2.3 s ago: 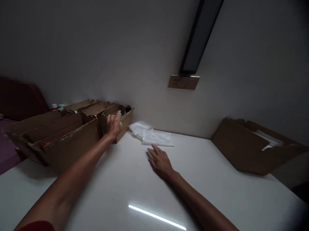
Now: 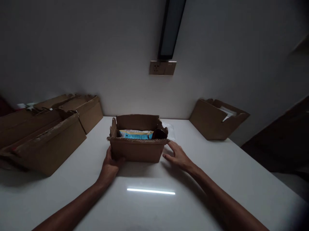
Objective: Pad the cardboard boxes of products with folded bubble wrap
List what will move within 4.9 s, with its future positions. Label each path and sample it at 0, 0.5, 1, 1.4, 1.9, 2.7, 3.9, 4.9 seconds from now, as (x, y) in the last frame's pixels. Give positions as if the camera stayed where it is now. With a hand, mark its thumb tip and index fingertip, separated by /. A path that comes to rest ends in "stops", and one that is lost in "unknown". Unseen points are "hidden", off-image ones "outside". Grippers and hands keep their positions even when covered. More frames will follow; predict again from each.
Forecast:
cardboard box with blue snack packet: (138, 140) (139, 138) (140, 131) (138, 128) stops
bubble wrap sheet: (169, 131) (171, 157) (173, 183) (171, 169) (144, 198) (142, 207) (146, 203) (144, 189)
left hand: (124, 154)/(115, 143) (123, 156)/(116, 143) (128, 146)/(120, 135) (123, 168)/(119, 154) (127, 223)/(136, 199) outside (125, 215)/(126, 223) (130, 220)/(136, 199)

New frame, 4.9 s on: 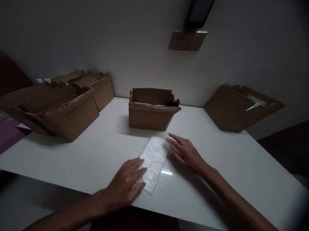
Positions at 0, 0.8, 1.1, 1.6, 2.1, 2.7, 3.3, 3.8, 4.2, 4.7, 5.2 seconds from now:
cardboard box with blue snack packet: (152, 110) (152, 110) (152, 110) (152, 110) (152, 110) (152, 110) (152, 109) (152, 107) (154, 108) (152, 108) (168, 110)
bubble wrap sheet: (153, 163) (150, 163) (150, 160) (151, 156) (149, 171) (152, 178) (172, 97) (151, 106) (143, 105) (149, 102) (149, 102)
left hand: (140, 182)/(146, 169) (125, 179)/(140, 169) (140, 172)/(145, 164) (143, 167)/(144, 154) (139, 175)/(143, 163) (147, 178)/(142, 153) (136, 110)/(143, 101) (135, 106)/(140, 98) (136, 105)/(141, 96) (130, 108)/(125, 96) (147, 108)/(145, 100)
right hand: (168, 150)/(163, 140) (158, 184)/(149, 178) (160, 174)/(155, 167) (157, 172)/(148, 170) (155, 185)/(150, 175) (155, 182)/(152, 161) (180, 104)/(176, 100) (154, 104)/(153, 106) (147, 107)/(144, 107) (189, 102)/(187, 102) (181, 118)/(179, 115)

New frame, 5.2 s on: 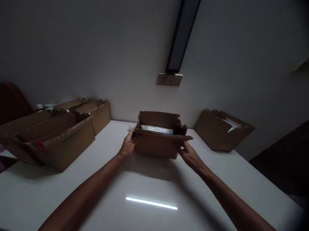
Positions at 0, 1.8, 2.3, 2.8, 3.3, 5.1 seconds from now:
cardboard box with blue snack packet: (159, 136) (286, 198) (281, 188) (252, 161) stops
left hand: (140, 136)/(138, 127) (241, 169)/(230, 162) (238, 166)/(218, 155) (207, 204)/(215, 196) (139, 198)/(147, 192) unknown
right hand: (172, 144)/(170, 140) outside unknown

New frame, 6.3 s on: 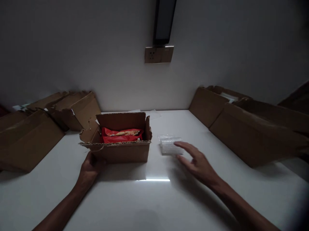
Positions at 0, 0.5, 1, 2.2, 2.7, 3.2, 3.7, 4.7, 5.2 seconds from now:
cardboard box with red snack packets: (118, 139) (131, 128) (130, 128) (132, 125) (132, 125) (132, 125) (132, 125) (132, 125) (135, 134)
bubble wrap sheet: (170, 146) (170, 143) (170, 165) (164, 191) (164, 192) (156, 190) (154, 200) (163, 203) (199, 196)
left hand: (107, 159)/(101, 150) (116, 146)/(111, 138) (117, 147)/(111, 138) (156, 226)/(161, 208) (152, 204)/(151, 175) (146, 210)/(152, 189) (142, 214)/(150, 192) (144, 171)/(145, 152) (124, 136)/(130, 136)
right hand: (178, 154)/(173, 144) (167, 130)/(164, 126) (181, 169)/(176, 166) (175, 210)/(172, 210) outside/(168, 212) (175, 220)/(169, 207) (167, 213)/(158, 202) (168, 206)/(162, 199) (206, 198)/(200, 189)

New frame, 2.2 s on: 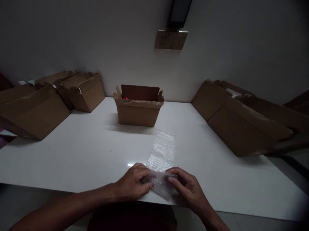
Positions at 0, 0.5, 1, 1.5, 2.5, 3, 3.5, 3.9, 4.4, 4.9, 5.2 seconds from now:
cardboard box with red snack packets: (139, 107) (139, 107) (139, 107) (139, 107) (139, 107) (141, 114) (145, 153) (145, 153) (148, 151) (148, 154) (150, 155)
bubble wrap sheet: (161, 164) (160, 165) (154, 163) (151, 170) (159, 171) (190, 168) (165, 161) (141, 155) (137, 150) (146, 156) (146, 156)
left hand: (152, 186)/(157, 175) (149, 173)/(150, 152) (144, 175)/(150, 162) (141, 177)/(149, 163) (146, 143)/(149, 129) (131, 114)/(136, 115) (110, 159)/(121, 158) (111, 162)/(120, 162) (118, 153)/(124, 152) (110, 156)/(94, 134) (119, 159)/(116, 147)
right hand: (168, 176)/(166, 177) (163, 192)/(163, 177) (168, 183)/(164, 173) (162, 178)/(155, 170) (163, 172)/(159, 168) (196, 168)/(192, 164) unknown

